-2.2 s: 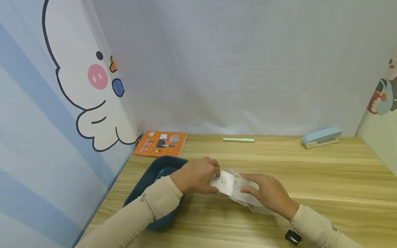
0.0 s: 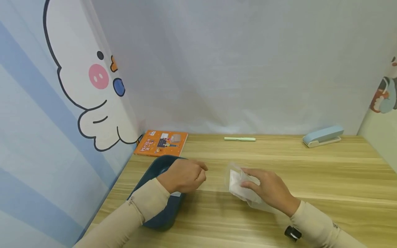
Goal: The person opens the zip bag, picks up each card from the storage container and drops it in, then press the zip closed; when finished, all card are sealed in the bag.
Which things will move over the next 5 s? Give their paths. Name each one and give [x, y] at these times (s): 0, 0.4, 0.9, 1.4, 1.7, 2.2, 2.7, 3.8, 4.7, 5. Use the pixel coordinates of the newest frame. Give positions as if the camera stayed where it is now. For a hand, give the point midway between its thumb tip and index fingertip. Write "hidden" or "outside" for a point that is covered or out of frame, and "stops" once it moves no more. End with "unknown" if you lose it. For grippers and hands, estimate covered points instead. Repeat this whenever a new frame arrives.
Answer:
white paper card: hidden [170, 188] [170, 186] [171, 186] [171, 186] [172, 184] [171, 180] [183, 170] [212, 170] [220, 174]
left hand: [196, 176] [185, 169] [176, 180] [171, 186] [171, 185] [170, 185] [171, 179] [182, 169] [210, 169] [216, 173]

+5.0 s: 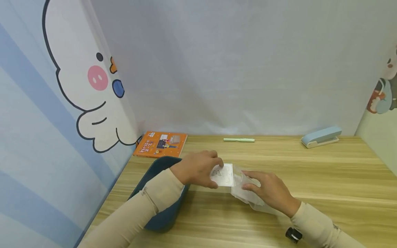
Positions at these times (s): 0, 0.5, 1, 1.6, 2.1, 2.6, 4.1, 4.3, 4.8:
white paper card: [220, 175] [220, 178] [226, 181] [233, 181] [243, 187] hidden hidden hidden hidden
left hand: [216, 174] [215, 176] [216, 180] [215, 177] [213, 179] [195, 177] [174, 184] [174, 184] [172, 187]

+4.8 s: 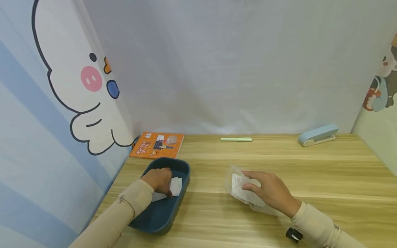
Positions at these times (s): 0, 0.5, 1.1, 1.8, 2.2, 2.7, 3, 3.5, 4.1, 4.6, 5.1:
white paper card: [170, 187] [169, 186] [169, 181] [174, 174] [185, 173] [204, 175] [213, 177] [216, 180] [225, 187] [224, 185] [239, 184]
left hand: [169, 188] [168, 186] [170, 178] [175, 170] [185, 171] [203, 172] [210, 174] [212, 177] [217, 181] [209, 180] [214, 179]

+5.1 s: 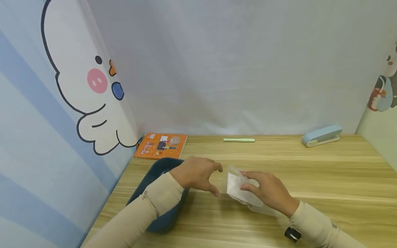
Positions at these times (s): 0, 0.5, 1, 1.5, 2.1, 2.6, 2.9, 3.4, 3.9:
white paper card: [172, 196] [172, 196] [172, 187] [171, 187] [171, 188] [169, 185] [169, 177] [172, 176] [183, 173]
left hand: [217, 180] [181, 174] [171, 185] [170, 186] [169, 188] [168, 183] [169, 176] [173, 175] [182, 172]

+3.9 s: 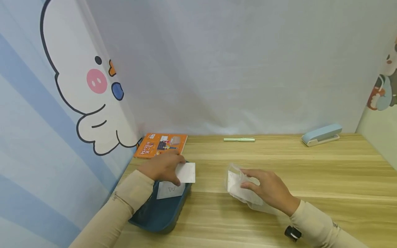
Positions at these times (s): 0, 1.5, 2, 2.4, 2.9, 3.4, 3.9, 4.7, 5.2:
clear plastic zip bag: [249, 189] [249, 191] [248, 191] [244, 195] [245, 193] [249, 192] [251, 190] stops
white paper card: [183, 173] [218, 180] [227, 184] [216, 193] [219, 193] [220, 186] [229, 183] [239, 185] [247, 186]
left hand: [182, 172] [211, 178] [216, 184] [208, 180] [200, 193] [203, 187] [215, 182] [221, 182] [203, 175]
right hand: [235, 175] [233, 176] [233, 175] [234, 179] [225, 188] [232, 182] [236, 179] [233, 177] [237, 176]

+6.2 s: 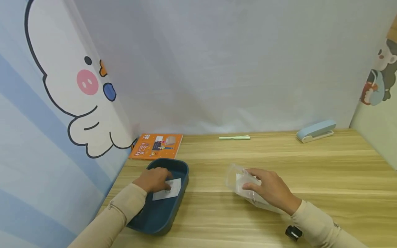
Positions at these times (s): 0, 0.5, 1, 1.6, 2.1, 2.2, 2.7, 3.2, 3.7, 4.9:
white paper card: [167, 189] [168, 189] [168, 190] [169, 189] [169, 191] [168, 189] [166, 183] [177, 175] [197, 177] [225, 181]
left hand: [171, 182] [167, 189] [166, 188] [167, 188] [166, 189] [166, 188] [166, 181] [177, 174] [194, 176] [215, 180]

